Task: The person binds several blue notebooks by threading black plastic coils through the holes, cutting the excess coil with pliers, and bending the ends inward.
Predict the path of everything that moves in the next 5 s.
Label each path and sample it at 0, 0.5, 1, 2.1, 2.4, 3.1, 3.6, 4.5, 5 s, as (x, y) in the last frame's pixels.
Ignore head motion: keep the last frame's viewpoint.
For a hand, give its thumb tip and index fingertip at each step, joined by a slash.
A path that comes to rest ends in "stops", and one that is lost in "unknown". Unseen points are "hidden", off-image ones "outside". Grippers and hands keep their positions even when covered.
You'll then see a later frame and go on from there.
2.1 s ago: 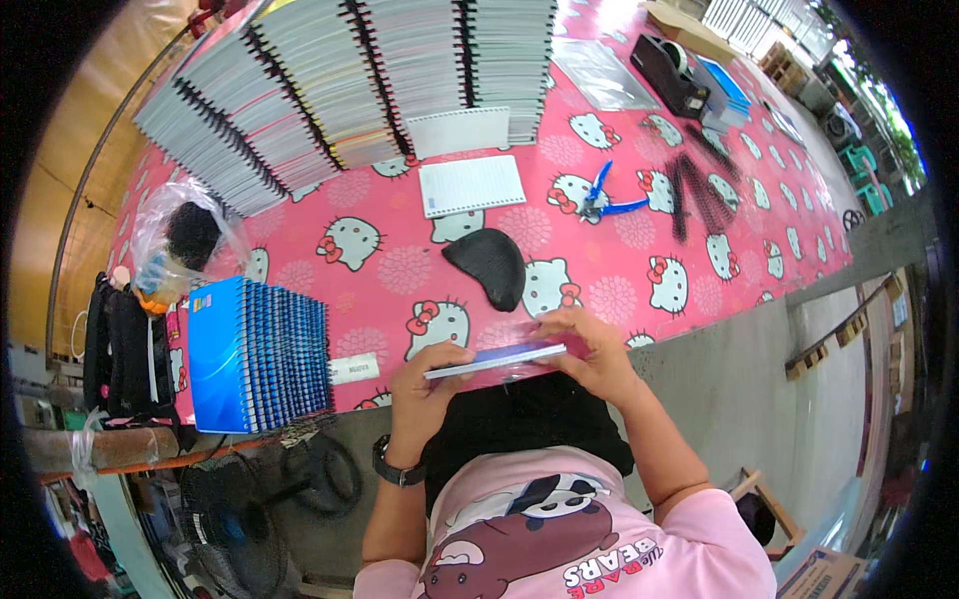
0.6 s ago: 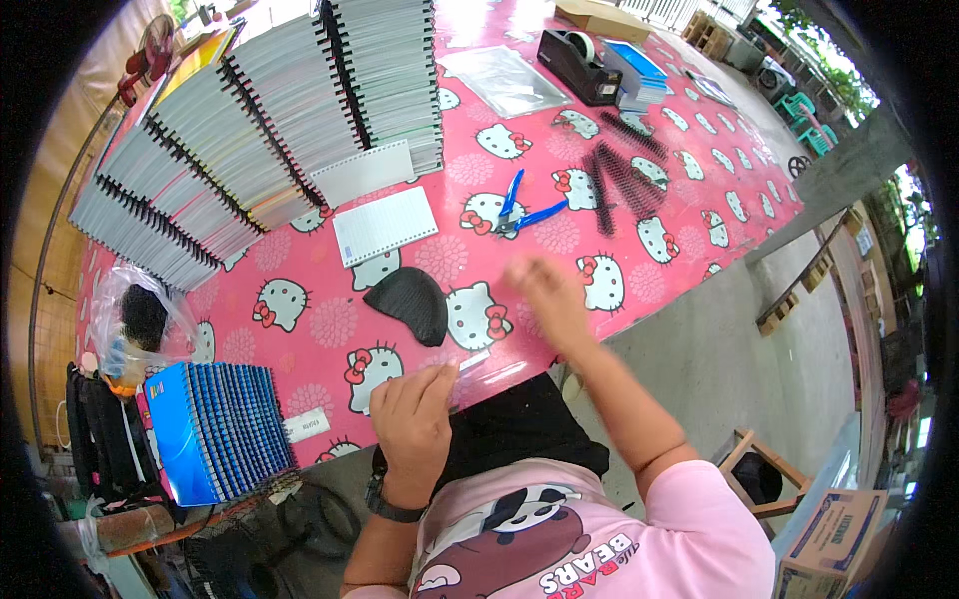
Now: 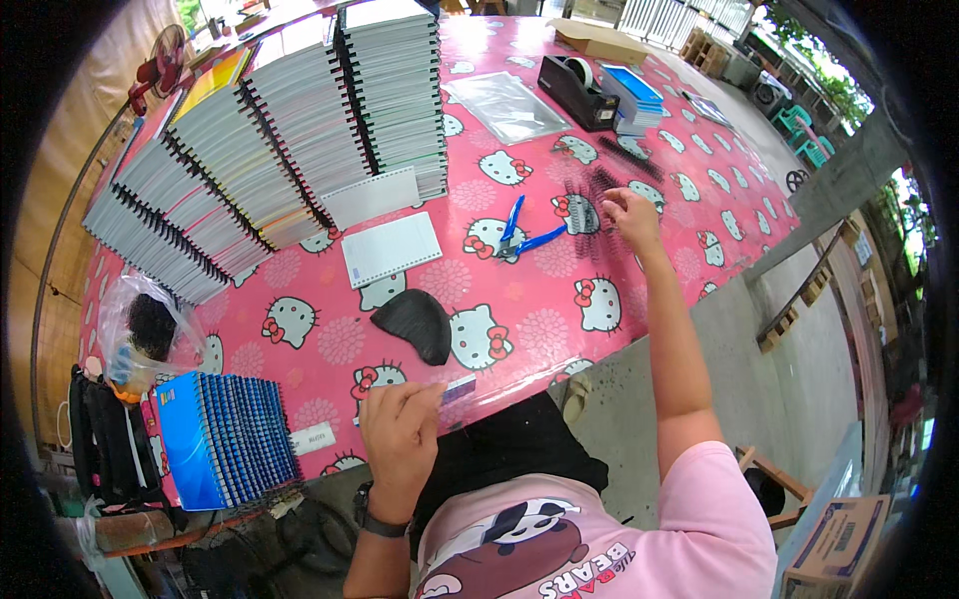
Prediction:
blue notebook: (442, 395) (425, 396) (427, 399) (414, 411) (425, 412) (418, 410) (424, 402) (391, 406) (389, 417)
black curved pad: (415, 322) (415, 322) (415, 322) (405, 341) (438, 328) (434, 367) (396, 372) (386, 331) (386, 331)
black plastic coil: (611, 195) (547, 254) (494, 359) (507, 403) (504, 404) (461, 406) (434, 394) (399, 396) (398, 408)
left hand: (435, 402)/(439, 387) (429, 403)/(424, 388) (436, 406)/(433, 389) (472, 411)/(456, 391) (461, 424)/(436, 404) (436, 419)/(389, 379) (418, 408)/(385, 400) (419, 404)/(386, 390) (408, 409)/(383, 399)
right hand: (605, 202)/(608, 194) (552, 269)/(541, 238) (492, 380)/(476, 364) (445, 358)/(386, 325) (462, 366)/(434, 329) (474, 403)/(446, 378) (438, 372)/(416, 371) (404, 423)/(375, 393) (391, 433)/(362, 404)

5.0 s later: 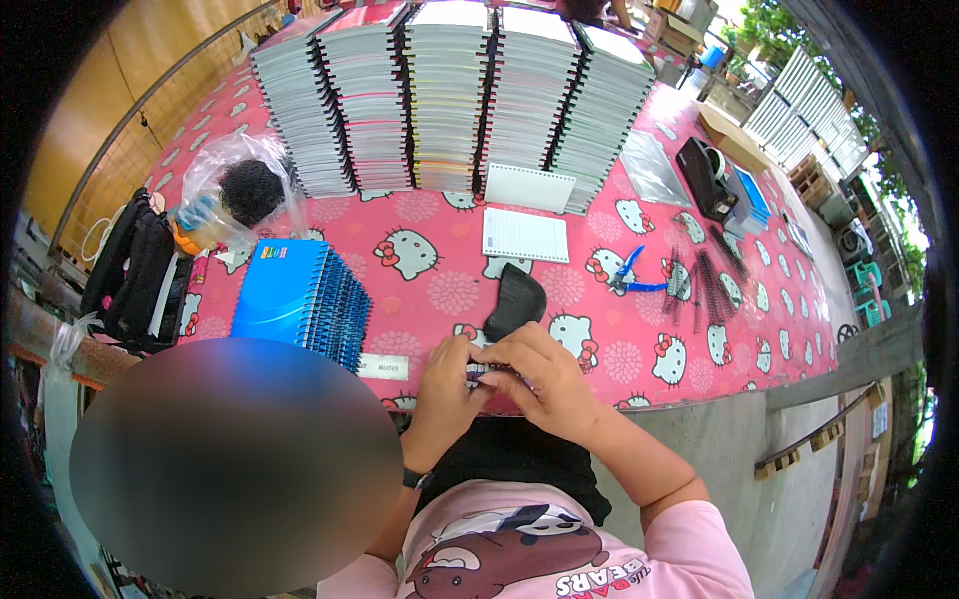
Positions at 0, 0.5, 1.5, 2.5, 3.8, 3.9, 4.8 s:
blue notebook: (482, 374) (479, 381) (438, 421) (403, 479) (376, 475) (371, 473) (267, 317)
black plastic coil: (494, 370) (496, 379) (473, 405) (435, 445) (417, 436) (417, 433) (236, 295)
left hand: (491, 377)/(477, 358) (481, 379)/(473, 367) (467, 396)/(453, 382) (444, 412)/(427, 400) (428, 415)/(404, 403) (425, 414)/(402, 402) (226, 326)/(234, 300)
right hand: (485, 387)/(478, 349) (471, 396)/(478, 365) (454, 421)/(459, 388) (437, 450)/(429, 423) (438, 428)/(421, 405) (438, 427)/(420, 403) (312, 232)/(306, 225)

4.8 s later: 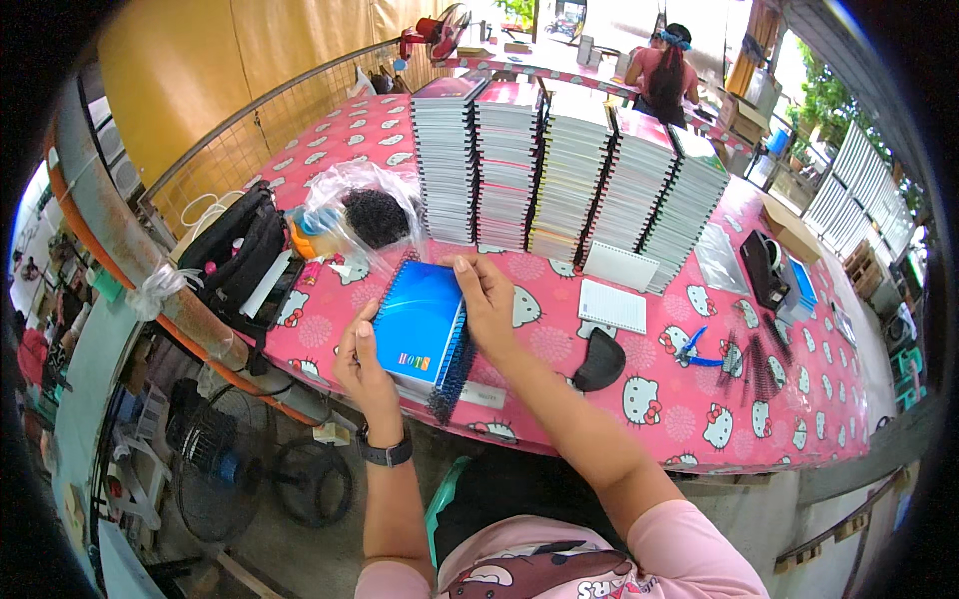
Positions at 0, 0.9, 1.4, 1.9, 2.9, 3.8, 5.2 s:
blue notebook: (613, 301) (604, 295) (614, 266) (632, 281) (645, 400) (622, 396) (601, 400)
black curved pad: (601, 361) (601, 361) (601, 361) (603, 357) (577, 327) stops
black plastic coil: hidden hidden hidden hidden hidden (658, 411) (630, 416)
left hand: (364, 322)/(370, 303) (433, 572)/(499, 553) (500, 427)/(539, 413) (588, 389)/(595, 363) (604, 408)/(624, 391) (599, 409)/(609, 396) (590, 418)/(598, 399)
right hand: (455, 266)/(446, 259) (619, 325)/(611, 309) (631, 279)/(629, 264) (645, 301)/(650, 289) (645, 375)/(641, 369) (681, 439)/(687, 420) (627, 416)/(616, 390)

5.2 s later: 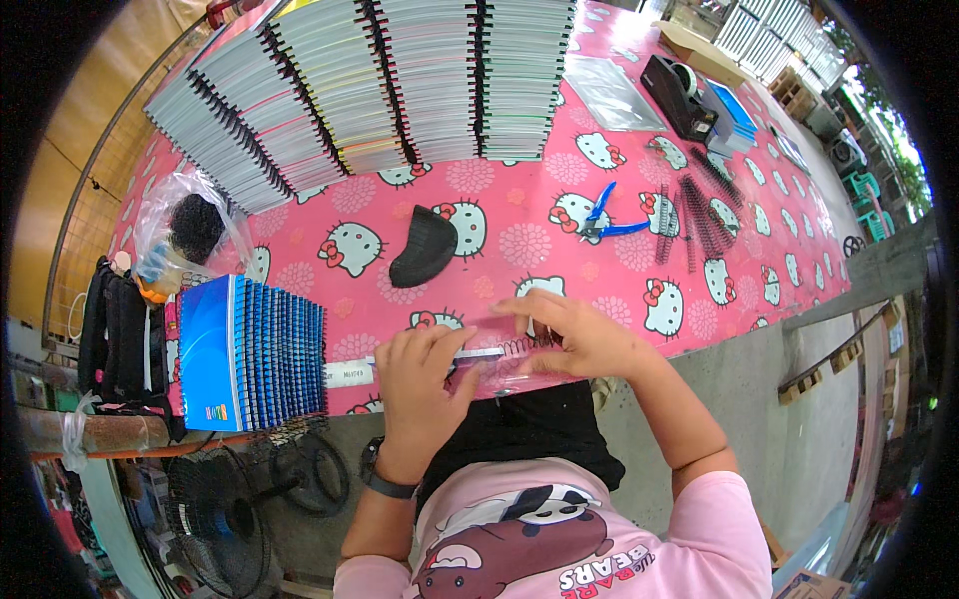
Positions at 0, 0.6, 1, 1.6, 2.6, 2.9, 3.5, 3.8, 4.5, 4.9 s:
blue notebook: (462, 358) (437, 363) (434, 361) (454, 372) (459, 362) (457, 361) (426, 382) (411, 398) (186, 472) (193, 368)
black curved pad: (426, 247) (426, 247) (423, 251) (533, 335) (457, 335) (474, 282) (470, 301) stops
black plastic coil: (527, 346) (544, 357) (539, 361) (527, 374) (483, 362) (471, 349) (460, 369) (444, 381) (301, 372) hidden
left hand: (475, 364)/(475, 340) (502, 372)/(493, 348) (507, 371)/(493, 349) (480, 376)/(461, 360) (466, 363)/(429, 344) (465, 362)/(427, 341) (451, 370)/(432, 356) (444, 378)/(422, 365) (274, 437)/(225, 400) (182, 390)/(183, 353)
right hand: (524, 347)/(498, 316) (504, 301)/(483, 265) (432, 287)/(416, 238) (548, 360)/(518, 333) (491, 350)/(458, 340) (471, 321)/(467, 273) (426, 389)/(428, 363) (418, 412)/(418, 376) (213, 289)/(217, 270) (222, 267)/(212, 267)

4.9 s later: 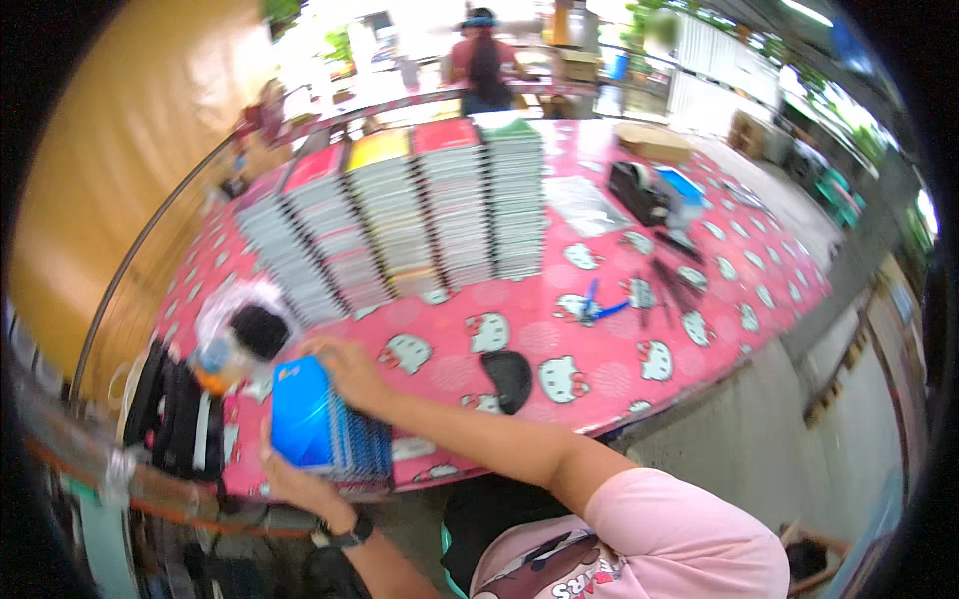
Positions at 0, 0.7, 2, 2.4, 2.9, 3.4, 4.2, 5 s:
stack of unbound blue notebooks: (679, 187) (679, 187) (607, 270) (529, 262) (515, 287) (513, 285) (509, 271) (509, 271)
stack of unbound blue notebooks: hidden (686, 204) (686, 204) (686, 204) (686, 204) (686, 204) (686, 204) (664, 216)
left hand: (269, 444)/(269, 417) (571, 436)/(560, 416) (599, 318)/(589, 298) (520, 286)/(489, 239) (497, 325)/(475, 256) (510, 316)/(458, 276) (585, 386)/(572, 355) (620, 439)/(618, 418)
right hand: (319, 348)/(305, 350) (692, 210)/(705, 222) (633, 295)/(661, 261) (576, 338)/(607, 289) (529, 298)/(541, 264) (527, 296)/(542, 252) (677, 226)/(675, 220) (668, 200)/(670, 220)

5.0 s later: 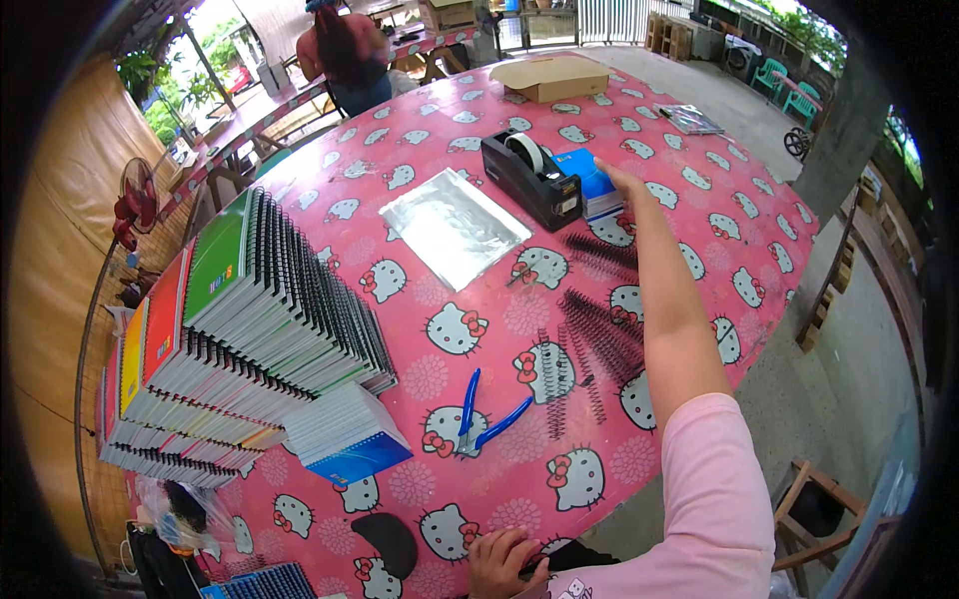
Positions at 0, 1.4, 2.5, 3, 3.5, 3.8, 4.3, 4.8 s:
black curved pad: (388, 541) (388, 541) (388, 541) (334, 539) (329, 547) stops
stack of unbound blue notebooks: (589, 183) (458, 556) (368, 463) (360, 453) stops
blue notebook: hidden hidden (391, 468) (421, 497) (427, 575) (426, 591) (426, 597) (444, 586)
white punched sheet: hidden hidden hidden (368, 491) (368, 491) (381, 485) (365, 499) (397, 559)
left hand: (544, 558)/(535, 543) (479, 552)/(393, 538) (356, 511)/(304, 491) (356, 559)/(339, 544) (412, 577)/(399, 569) (408, 591)/(395, 579) (409, 597)/(398, 584) (438, 596)/(429, 595)
right hand: (592, 156)/(602, 176) (538, 520)/(511, 533) (408, 452)/(416, 420) (452, 490)/(459, 479) (394, 475)/(407, 467) (345, 489)/(343, 475) (362, 486)/(347, 463) (403, 546)/(401, 536)

